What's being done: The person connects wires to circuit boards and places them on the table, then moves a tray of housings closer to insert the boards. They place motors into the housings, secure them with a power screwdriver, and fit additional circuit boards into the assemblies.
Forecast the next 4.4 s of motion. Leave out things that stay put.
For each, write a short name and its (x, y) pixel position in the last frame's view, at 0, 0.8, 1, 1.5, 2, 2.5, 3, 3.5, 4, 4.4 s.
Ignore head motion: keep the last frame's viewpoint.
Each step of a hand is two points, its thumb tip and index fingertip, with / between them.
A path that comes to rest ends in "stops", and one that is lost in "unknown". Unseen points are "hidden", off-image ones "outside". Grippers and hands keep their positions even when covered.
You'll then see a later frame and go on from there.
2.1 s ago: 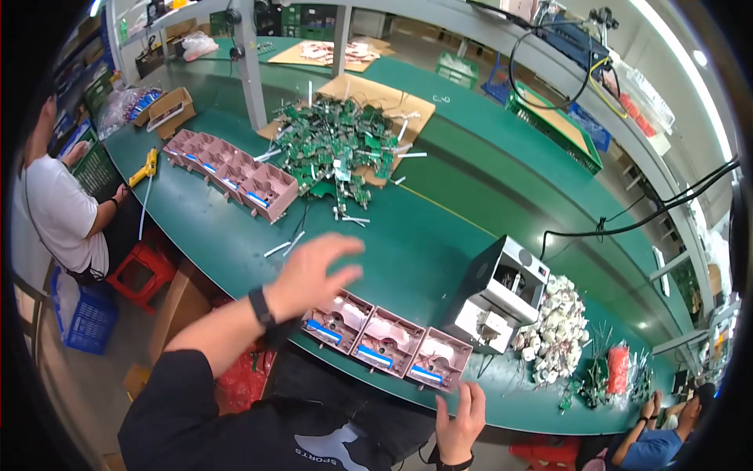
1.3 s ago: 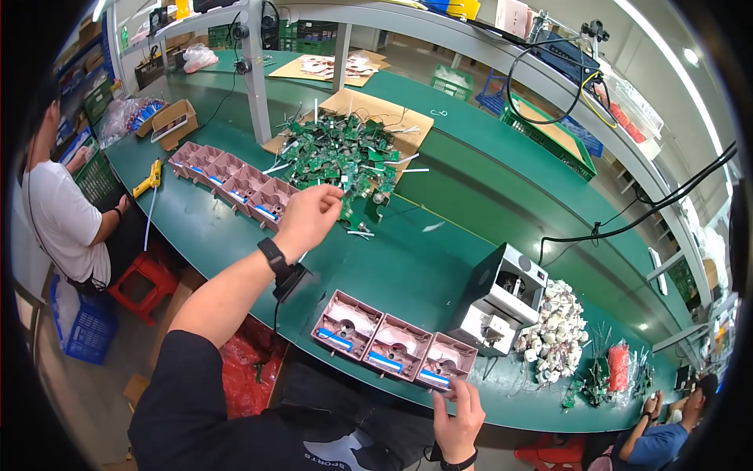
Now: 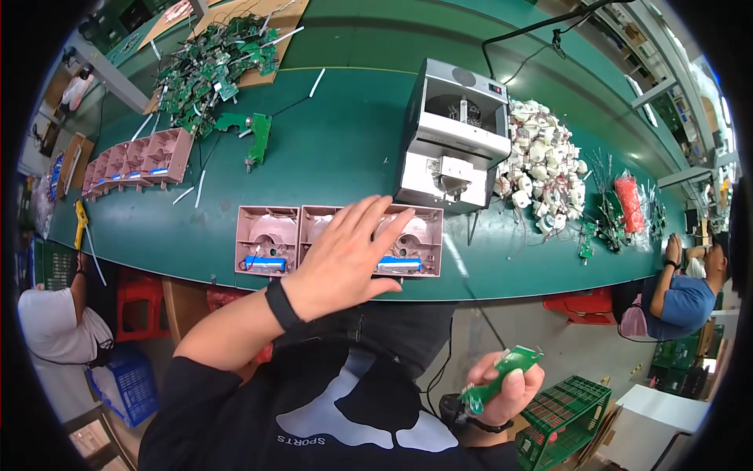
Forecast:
pink plastic housing with blue battery: (412, 241) (401, 249) (405, 253) (406, 260) (418, 263) (392, 247) (415, 296) (414, 272) (414, 242) (400, 246)
green circuit board with wire: (500, 377) (387, 377) (376, 398) (354, 401) (415, 389) (420, 352) (410, 382) (407, 324) (409, 294) (393, 298)
left hand: (393, 283)/(408, 209) (383, 281)/(403, 212) (387, 286)/(412, 217) (390, 291)/(418, 222) (384, 305)/(409, 277) (360, 297)/(385, 275) (367, 336)/(397, 323) (384, 308)/(409, 290) (389, 281)/(398, 255) (380, 275)/(396, 233)
right hand: (512, 378)/(490, 372) (453, 379)/(452, 373) (457, 403)/(454, 396) (430, 411)/(426, 399) (434, 369)/(432, 354) (400, 337)/(409, 320) (429, 287)/(429, 260) (409, 309)/(407, 306) (408, 308)/(416, 294) (458, 332)/(462, 328)

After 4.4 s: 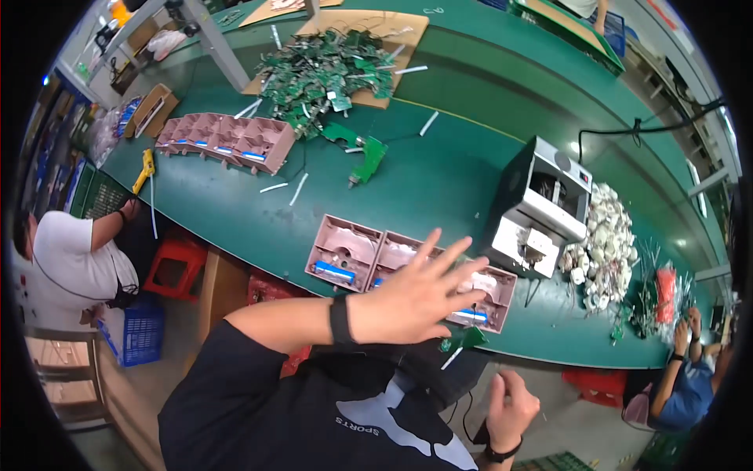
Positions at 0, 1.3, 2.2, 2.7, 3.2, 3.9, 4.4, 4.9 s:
pink plastic housing with blue battery: (398, 259) (398, 259) (411, 271) (412, 277) (410, 283) (394, 349) (421, 279) (426, 276)
green circuit board with wire: (368, 159) (430, 333) (433, 399) (426, 371) (407, 368) (359, 422) (402, 325) (411, 314)
left hand: (447, 313)/(473, 281) (410, 350)/(442, 270) (381, 293)/(428, 242) (378, 309)/(419, 280) (373, 319)/(409, 304) (346, 373)/(384, 371) (384, 311)/(411, 296) (396, 299)/(419, 276)
right hand: (494, 378)/(499, 375) (424, 332)/(431, 316) (437, 392)/(424, 383) (430, 363)/(423, 355) (399, 365)/(403, 350) (432, 322)/(434, 305) (407, 337)/(412, 323) (412, 345)/(421, 331)

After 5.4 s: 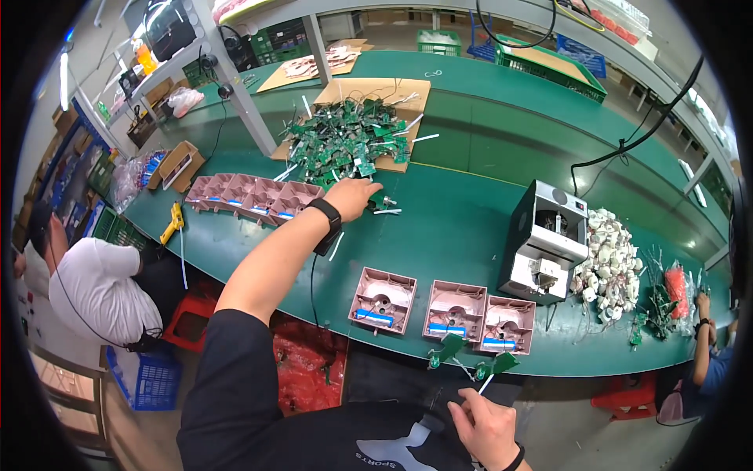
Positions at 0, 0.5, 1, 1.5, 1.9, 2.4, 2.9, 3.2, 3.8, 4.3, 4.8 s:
pink plastic housing with blue battery: (382, 301) (382, 301) (382, 301) (391, 302) (383, 302) (382, 302) (378, 306) (379, 306) (353, 299) (384, 305) (387, 293)
green circuit board with wire: (376, 199) (385, 186) (475, 308) (498, 353) (500, 355) (504, 361) (488, 363) (416, 377) (358, 370) (379, 352) (380, 332)
left hand: (365, 204)/(377, 189) (369, 186)/(377, 174) (339, 289)/(335, 246) (374, 342)/(372, 266) (359, 340)/(357, 268) (357, 343)/(355, 270) (359, 351)/(346, 268) (365, 368)/(334, 272) (338, 357)/(294, 252) (366, 344)/(354, 264) (363, 321)/(363, 259)
right hand: (453, 405)/(463, 396) (460, 316)/(466, 294) (475, 317)/(465, 297) (511, 357)/(519, 328) (503, 353)/(510, 328) (508, 360)/(515, 333) (494, 364)/(501, 340) (429, 376)/(426, 358) (421, 370)/(419, 347) (386, 374)/(382, 383) (388, 364)/(391, 377)

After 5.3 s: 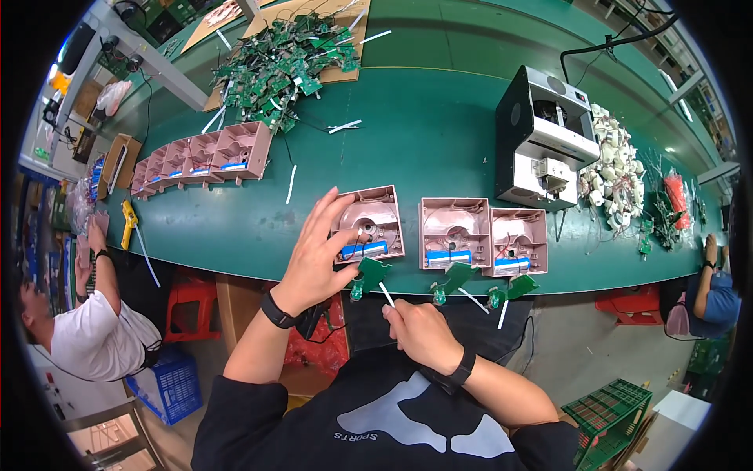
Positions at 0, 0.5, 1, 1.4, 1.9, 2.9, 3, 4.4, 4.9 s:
pink plastic housing with blue battery: (368, 225) (383, 227) (387, 233) stops
green circuit board with wire: (369, 276) (381, 280) (388, 282) stops
small white motor with wires: hidden hidden hidden hidden hidden hidden hidden (509, 324) (540, 280)
small white motor with wires: hidden hidden hidden hidden hidden (488, 323) (488, 324) (482, 315) (481, 340)
small white motor with wires: hidden hidden hidden hidden hidden (475, 348) (475, 348) (470, 350) (466, 370)
left hand: (352, 264)/(360, 242) (361, 259)/(373, 236) (357, 273)/(372, 248) (351, 272)/(367, 243) (434, 405)/(458, 373) (487, 294)/(511, 315) (484, 296)/(508, 317) (491, 314)/(520, 307) (496, 342)/(513, 334)
right hand: (386, 311)/(396, 324) (385, 320)/(396, 329) (438, 370)/(439, 360) (614, 220)/(622, 214) (588, 198)/(590, 177) (607, 140)/(616, 125) (605, 138)/(614, 123) (483, 342)/(496, 306) (538, 293)/(551, 270)

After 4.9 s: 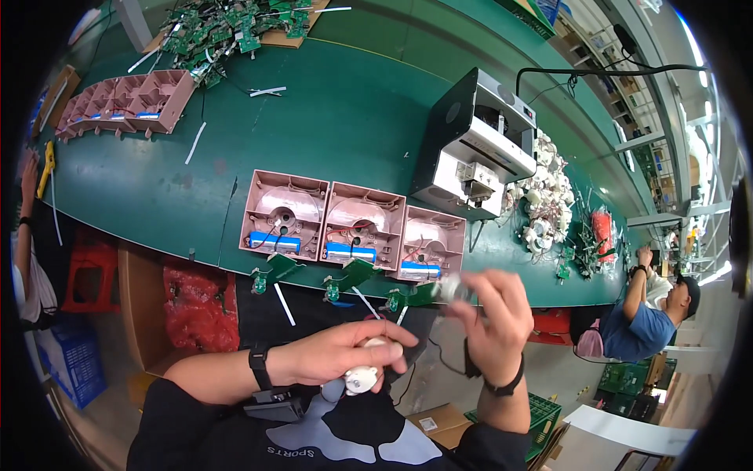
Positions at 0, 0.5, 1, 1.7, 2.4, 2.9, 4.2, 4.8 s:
small white motor with wires: (449, 288) (434, 257) (429, 258) (430, 252) stops
small white motor with wires: hidden hidden hidden hidden (328, 300) (322, 321) (365, 334) (391, 257)
small white motor with wires: (378, 346) hidden hidden (295, 254) (291, 302) (299, 316) hidden hidden
small white motor with wires: (360, 378) (388, 326) (366, 315) (319, 290) (278, 330) (296, 335) (343, 340) (327, 324)
left hand: (395, 351)/(415, 343) (402, 334)/(405, 295) (402, 321)/(404, 298) (305, 234)/(327, 245) (284, 272)/(311, 287) (339, 343)/(328, 306) (379, 356)/(369, 324) (347, 321)/(344, 292)
right hand: (446, 302)/(462, 280) (439, 268)/(444, 249) (429, 268)/(433, 252) (361, 319)/(378, 278) (355, 289)/(348, 285) (337, 358)/(352, 350) (370, 347)/(383, 319) (406, 277)/(407, 251)

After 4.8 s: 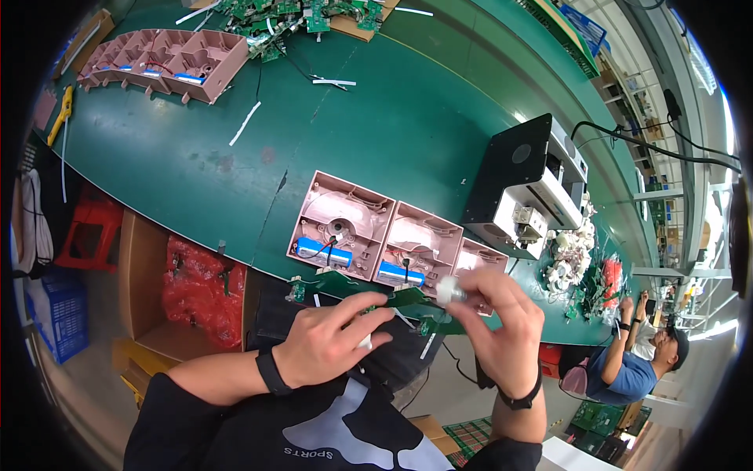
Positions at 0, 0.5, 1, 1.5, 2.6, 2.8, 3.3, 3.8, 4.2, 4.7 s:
small white motor with wires: (448, 291) (418, 266) (416, 260) (410, 262) (414, 260) (414, 260) (414, 260) (414, 260) (414, 260) hidden
small white motor with wires: hidden hidden hidden hidden (360, 316) (364, 321) (363, 344) (353, 323) (376, 284) (363, 232)
small white motor with wires: (364, 341) (359, 341) (353, 341) (348, 341) (323, 345) (328, 344) (316, 357) (319, 341) (279, 310) hidden
left hand: (382, 340)/(388, 314) (365, 333)/(389, 315) (363, 338)/(388, 317) (359, 341)/(375, 318) (351, 319)/(362, 295) (348, 309)/(365, 303) (328, 297)/(366, 322) (334, 299)/(365, 309) (321, 298)/(325, 267) (319, 274)/(324, 256)
right hand: (453, 309)/(462, 287) (428, 280)/(426, 261) (433, 283)/(427, 259) (438, 290)/(425, 263) (435, 308)/(421, 277) (379, 333)/(366, 297) (366, 372)/(365, 325) (358, 348)/(346, 330) (386, 309)/(375, 282) (383, 249)/(373, 222)

